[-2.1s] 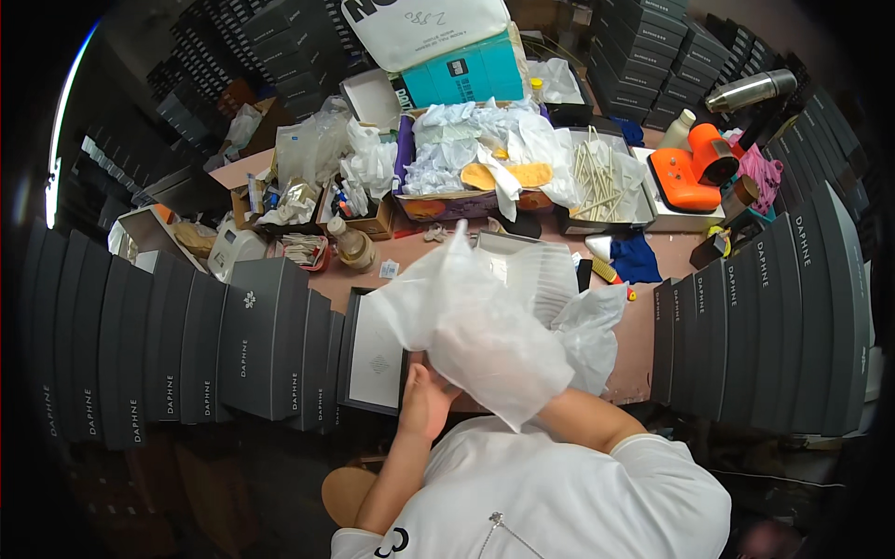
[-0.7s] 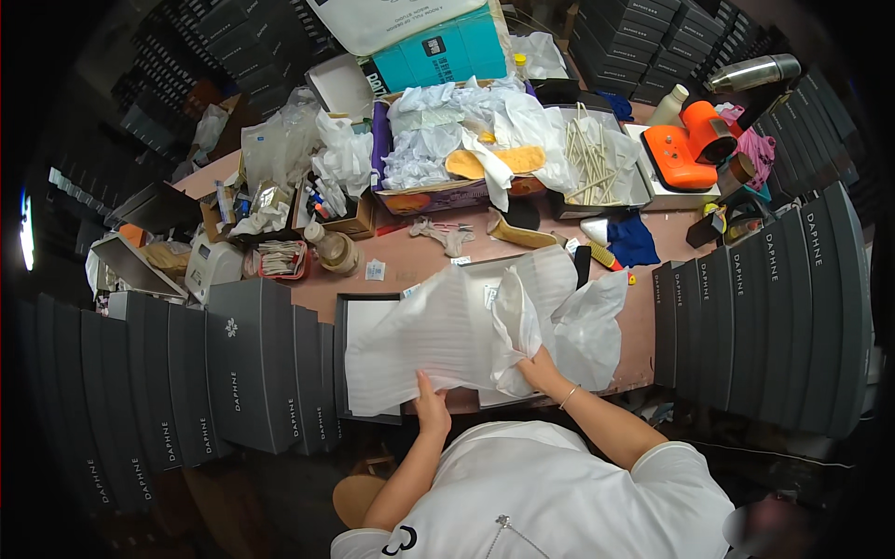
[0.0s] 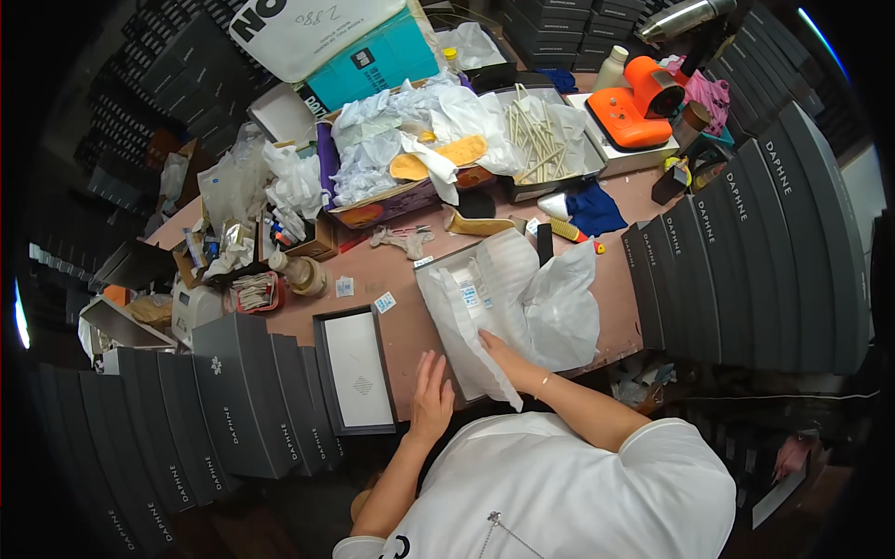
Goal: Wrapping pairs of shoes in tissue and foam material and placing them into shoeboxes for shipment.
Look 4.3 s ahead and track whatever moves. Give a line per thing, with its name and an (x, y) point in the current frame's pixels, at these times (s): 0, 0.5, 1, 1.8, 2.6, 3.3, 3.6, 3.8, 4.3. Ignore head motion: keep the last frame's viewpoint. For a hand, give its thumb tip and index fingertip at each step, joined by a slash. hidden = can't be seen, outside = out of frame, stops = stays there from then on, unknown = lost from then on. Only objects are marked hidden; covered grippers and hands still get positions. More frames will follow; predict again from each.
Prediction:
shoe wrapped in white tissue bag: (562, 307) (562, 307) (532, 292) (434, 335) (427, 335) (427, 335) (427, 335) (420, 321) (420, 326)
white ribbed foam sheet: (482, 307) (483, 291) (483, 291) (483, 291) (495, 302) (426, 366) stops
gray shoebox base: (464, 319) (443, 343) stops
gray shoebox lid: (355, 370) (355, 370) (355, 370) (355, 370) (357, 371) (488, 303) (554, 299) (562, 305) (562, 287)
left hand: (449, 383)/(444, 360) (473, 358)/(446, 331) (452, 294)/(471, 295) (403, 324)/(384, 313) (397, 385)/(374, 381) (511, 397)/(512, 382) (438, 360)/(428, 346) (447, 341)/(437, 327) (443, 350)/(417, 328)
right hand: (482, 362)/(473, 343) (588, 346)/(594, 325) (569, 266)/(564, 250) (469, 368)/(458, 340) (548, 336)/(542, 326) (526, 292)/(511, 301) (560, 329)/(525, 331) (572, 334)/(534, 332) (569, 315)/(540, 315)

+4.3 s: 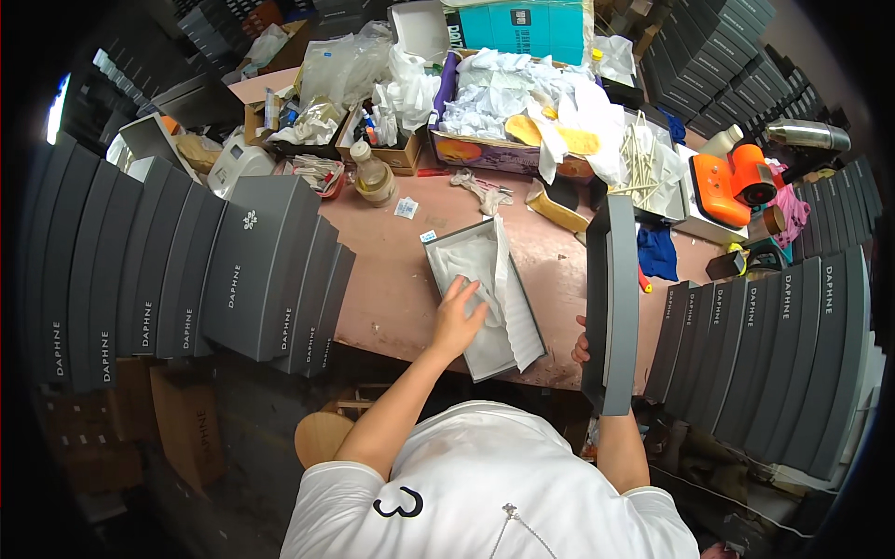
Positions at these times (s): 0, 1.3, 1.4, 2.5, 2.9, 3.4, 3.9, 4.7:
gray shoebox base: (484, 299) (714, 432) (757, 457) hidden hidden hidden hidden hidden
gray shoebox lid: (611, 303) (686, 329) (750, 359) hidden hidden hidden hidden hidden
gray shoebox base: hidden hidden hidden (305, 272) (325, 319) (483, 314) (483, 314) (484, 305)
gray shoebox lid: (250, 266) (250, 266) (250, 266) (279, 245) (400, 297) (453, 289) (382, 276) (382, 276)
white ribbed foam sheet: hidden hidden hidden hidden hidden (501, 298) (495, 314) (569, 300)
left hand: (481, 306)/(466, 275) (568, 293)/(626, 295) (640, 309)/(691, 305) (248, 288)/(226, 277) (376, 366)/(352, 329) (397, 319)/(385, 288) (438, 384)/(441, 374) (502, 369)/(503, 362)
right hand: (606, 331)/(578, 319) (560, 523)/(699, 481) (584, 555)/(722, 513) (341, 363)/(353, 314) (428, 367)/(446, 330) (455, 360)/(468, 348) (542, 346)/(541, 345) (534, 302)/(537, 250)

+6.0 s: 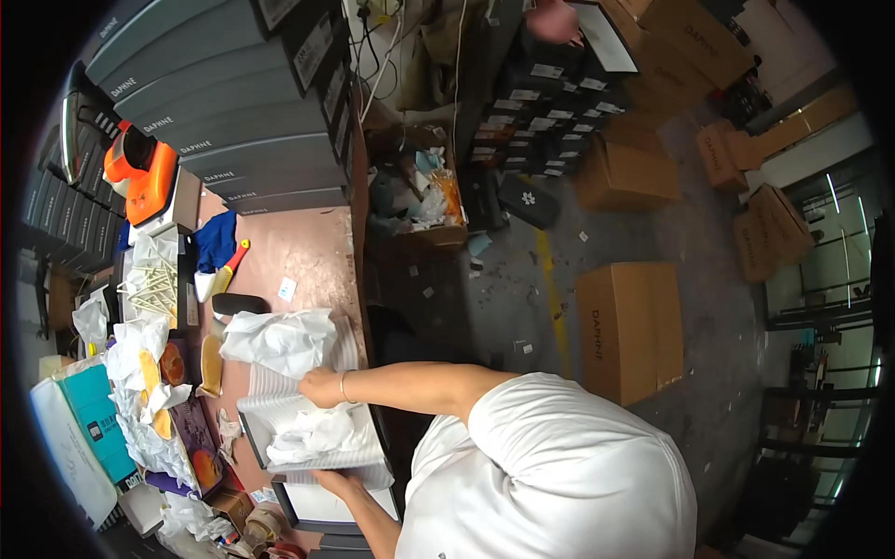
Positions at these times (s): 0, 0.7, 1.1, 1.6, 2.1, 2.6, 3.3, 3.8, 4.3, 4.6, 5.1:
gray shoebox base: (310, 433) (291, 451) stops
white ribbed foam sheet: (301, 391) (285, 405) stops
white tissue shoe bag: (316, 435) (312, 441) (325, 472) (344, 481) (306, 522) stops
silver high-heeled sandal: hidden hidden hidden hidden (307, 457) (316, 511) (335, 507) (399, 475) (387, 461) (394, 476) (432, 482)
black oblong sponge pad: (240, 305) (240, 305) (240, 305) (240, 305) (240, 305) (240, 305) (240, 305) (232, 317) (195, 345) (202, 383) (387, 452)
left hand: (302, 468)/(309, 450) (334, 488)/(324, 482) (301, 516)/(299, 496) (319, 538)/(304, 517) (300, 528)/(292, 503) (312, 525)/(306, 485) (358, 512)/(329, 501) (377, 469)/(372, 448) (364, 452)/(366, 444) (372, 469)/(370, 464) (407, 471)/(372, 456)
right hand: (315, 397)/(312, 396) (337, 441)/(318, 433) (336, 463)/(315, 476) (331, 475)/(306, 467) (294, 422)/(272, 416) (358, 501)/(320, 514) (330, 482)/(320, 476) (245, 337)/(234, 319) (204, 349)/(189, 347) (212, 387)/(196, 388) (403, 454)/(396, 457)

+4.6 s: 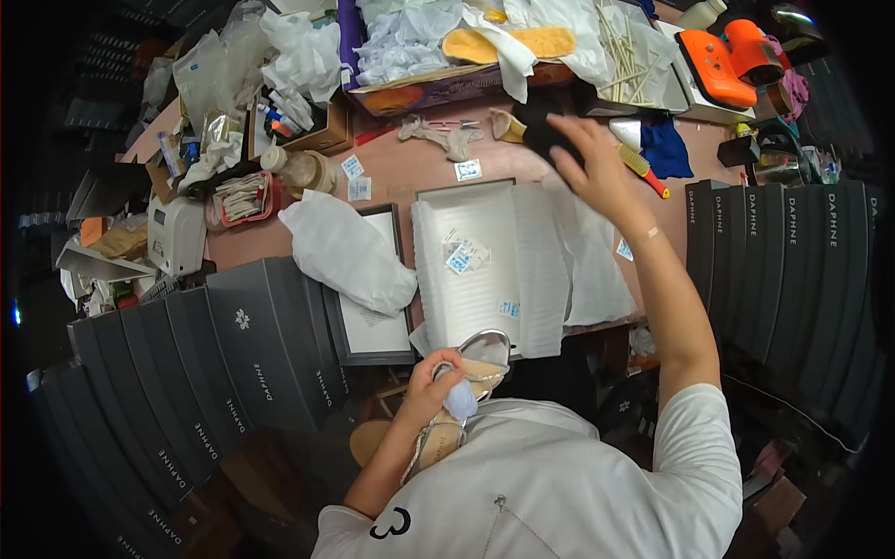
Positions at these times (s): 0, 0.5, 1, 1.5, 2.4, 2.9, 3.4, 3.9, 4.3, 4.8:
silver high-heeled sandal: (456, 398) (448, 432) (444, 435) (452, 403) (438, 394) (436, 396) (430, 395) (421, 396) (399, 362) (376, 391)
black oblong sponge pad: (548, 133) (489, 399) (468, 377) (563, 225) (618, 181) stops
left hand: (460, 371)/(461, 364) (465, 412)/(468, 363) (460, 420)/(458, 364) (462, 378)/(461, 326) (424, 367)/(423, 332) (432, 375)/(415, 353) (428, 374)/(405, 356) (428, 377)/(409, 343) (393, 345)/(413, 333) (398, 369)/(443, 336)
right hand: (556, 161)/(551, 131) (494, 417)/(489, 410) (487, 402)/(479, 392) (570, 251)/(573, 237) (455, 376)/(457, 342) (456, 373)/(458, 354) (445, 374)/(450, 353) (432, 372)/(439, 362) (447, 368)/(450, 339) (415, 473)/(400, 452)

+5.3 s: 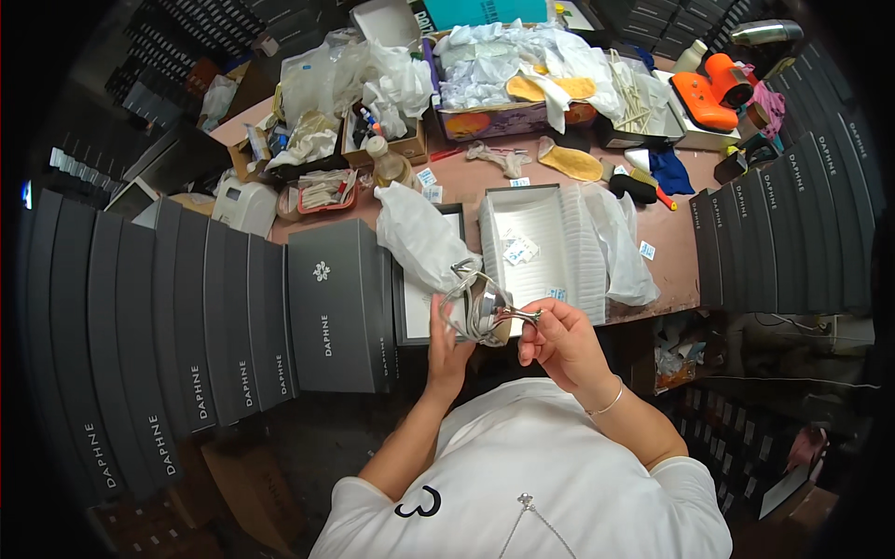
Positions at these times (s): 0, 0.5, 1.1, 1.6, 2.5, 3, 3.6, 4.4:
white tissue shoe bag: (621, 246) (621, 246) (621, 246) (621, 246) (621, 246) (617, 243) (623, 242) (510, 318)
silver high-heeled sandal: (485, 309) (496, 303) (521, 296) (503, 321) (516, 332) (490, 262) (442, 236) (442, 236)
left hand: (483, 346)/(458, 299) (501, 316)/(512, 318) (518, 325)/(504, 304) (483, 313)/(472, 270) (486, 367)/(490, 296) (483, 278)/(496, 257) (567, 338)/(543, 281) (455, 302)/(464, 298)
right hand: (541, 318)/(520, 317) (550, 308)/(528, 297) (524, 314)/(537, 252) (508, 347)/(517, 316) (542, 277)/(534, 306) (621, 247)/(634, 221) (632, 280)/(636, 253) (589, 273)/(584, 273)

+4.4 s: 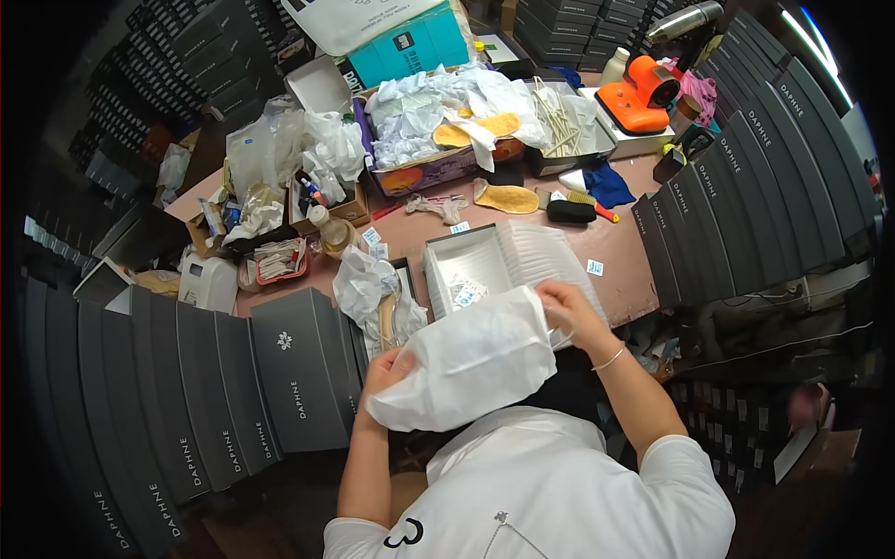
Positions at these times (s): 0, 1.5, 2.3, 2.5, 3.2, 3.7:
white tissue shoe bag: (466, 361) (471, 270) stops
silver high-heeled sandal: hidden (436, 337) (454, 391) (451, 392) (477, 328) (488, 359)
black oblong sponge pad: (571, 211) (571, 211) (571, 211) (571, 211) (557, 232) (519, 172)
left hand: (409, 355)/(418, 349) (391, 307)/(406, 294) (477, 360)/(475, 345) (474, 362)/(478, 362) (482, 297)/(481, 294) (493, 331)/(504, 334)
right hand: (531, 306)/(527, 307) (510, 340)/(491, 324) (496, 342)/(492, 361) (528, 305)/(521, 311) (567, 242)/(566, 226) (521, 188)/(517, 175)

